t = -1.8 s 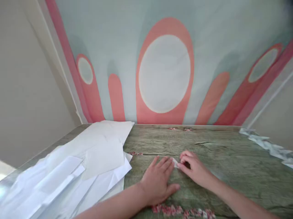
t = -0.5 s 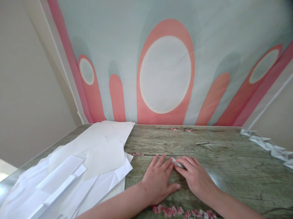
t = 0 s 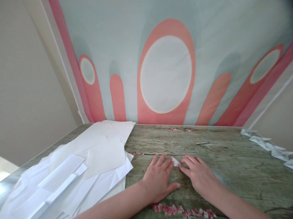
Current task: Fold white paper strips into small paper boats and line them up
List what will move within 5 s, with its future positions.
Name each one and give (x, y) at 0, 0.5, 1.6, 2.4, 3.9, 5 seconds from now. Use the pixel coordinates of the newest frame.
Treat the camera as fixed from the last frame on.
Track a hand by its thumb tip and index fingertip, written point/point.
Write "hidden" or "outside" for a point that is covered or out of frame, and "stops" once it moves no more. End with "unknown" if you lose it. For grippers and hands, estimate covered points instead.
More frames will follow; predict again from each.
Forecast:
left hand: (183, 187)/(176, 163) (183, 186)/(176, 163) (177, 179)/(175, 163) (176, 180)/(168, 165) (167, 167)/(169, 170) (177, 176)/(177, 163)
right hand: (186, 169)/(179, 167) (188, 168)/(181, 168) (182, 170)/(174, 166) (182, 172)/(175, 167) (182, 167)/(177, 160) (179, 171)/(175, 162)

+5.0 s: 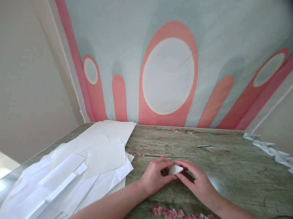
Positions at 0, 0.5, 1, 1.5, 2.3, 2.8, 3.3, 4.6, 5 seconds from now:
left hand: (177, 178)/(178, 166) (179, 179)/(178, 167) (173, 175)/(178, 167) (172, 173)/(180, 168) (176, 184)/(174, 174) (178, 191)/(175, 176) (179, 194)/(177, 179) (173, 174)/(174, 176) (171, 171)/(171, 173)
right hand: (180, 174)/(176, 164) (180, 175)/(175, 165) (184, 173)/(179, 167) (183, 173)/(176, 172) (184, 180)/(173, 177) (183, 181)/(176, 178) (188, 190)/(177, 179) (182, 174)/(179, 178) (181, 170)/(183, 176)

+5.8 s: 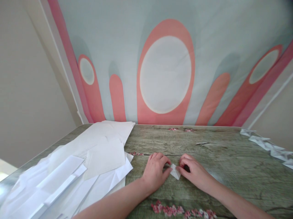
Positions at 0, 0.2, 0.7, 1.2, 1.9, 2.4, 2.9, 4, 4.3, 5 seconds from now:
left hand: (171, 170)/(171, 166) (172, 171)/(176, 172) (174, 183)/(176, 170) (171, 181)/(174, 166) (171, 180)/(174, 166) (170, 179)/(169, 172) (169, 177)/(170, 168) (170, 173)/(171, 156) (174, 172)/(173, 159) (177, 171)/(174, 172)
right hand: (178, 167)/(183, 171) (178, 167)/(183, 171) (179, 166)/(182, 169) (181, 171)/(172, 166) (185, 170)/(176, 167) (186, 169)/(177, 167) (184, 171)/(175, 168) (179, 167)/(179, 170) (177, 173)/(177, 172) (177, 174)/(178, 174)

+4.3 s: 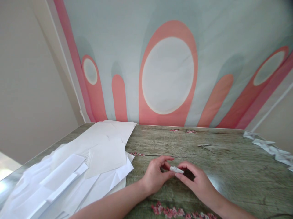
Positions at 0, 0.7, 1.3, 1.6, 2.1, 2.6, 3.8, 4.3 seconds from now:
left hand: (175, 174)/(174, 161) (178, 173)/(175, 173) (175, 177)/(176, 175) (169, 174)/(173, 174) (172, 173)/(173, 174) (171, 170)/(171, 171) (179, 183)/(176, 167) (181, 185)/(176, 167)
right hand: (178, 175)/(178, 173) (178, 176)/(179, 176) (186, 173)/(183, 177) (182, 173)/(180, 177) (181, 172)/(180, 177) (179, 168)/(182, 175) (180, 167)/(183, 172) (183, 172)/(177, 169)

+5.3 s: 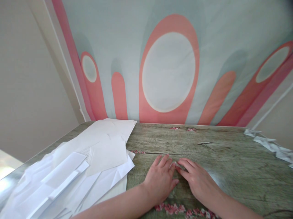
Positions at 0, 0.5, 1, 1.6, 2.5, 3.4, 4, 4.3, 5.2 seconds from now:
small folded white paper: (175, 165) (175, 165) (175, 166) (175, 165) (174, 165) (176, 176) stops
left hand: (181, 181)/(176, 166) (181, 181)/(177, 166) (179, 181)/(177, 165) (178, 181)/(177, 167) (177, 183)/(177, 167) (178, 197)/(176, 179) stops
right hand: (184, 173)/(177, 170) (186, 172)/(179, 170) (186, 172)/(180, 171) (186, 174)/(180, 172) (181, 171)/(176, 168) (187, 183)/(177, 176) (193, 185)/(179, 177) (189, 186)/(178, 180) (189, 183)/(179, 181)

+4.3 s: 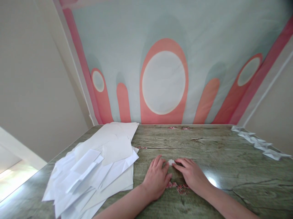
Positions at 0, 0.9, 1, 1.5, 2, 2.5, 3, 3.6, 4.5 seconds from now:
small folded white paper: (171, 162) (171, 162) (171, 162) (171, 162) (171, 162) (171, 166) (171, 168) stops
left hand: (171, 175)/(171, 165) (171, 175)/(171, 165) (171, 175)/(170, 165) (170, 174)/(171, 166) (168, 172)/(171, 166) (169, 173)/(171, 164) (168, 171)/(168, 170) (168, 171)/(169, 171) (168, 171)/(170, 168)
right hand: (181, 169)/(172, 166) (181, 168)/(174, 167) (183, 168)/(174, 166) (177, 168)/(171, 163) (177, 164)/(174, 161) (175, 165)/(176, 166) (173, 170)/(170, 166) (172, 170)/(171, 174) (172, 170)/(172, 175)

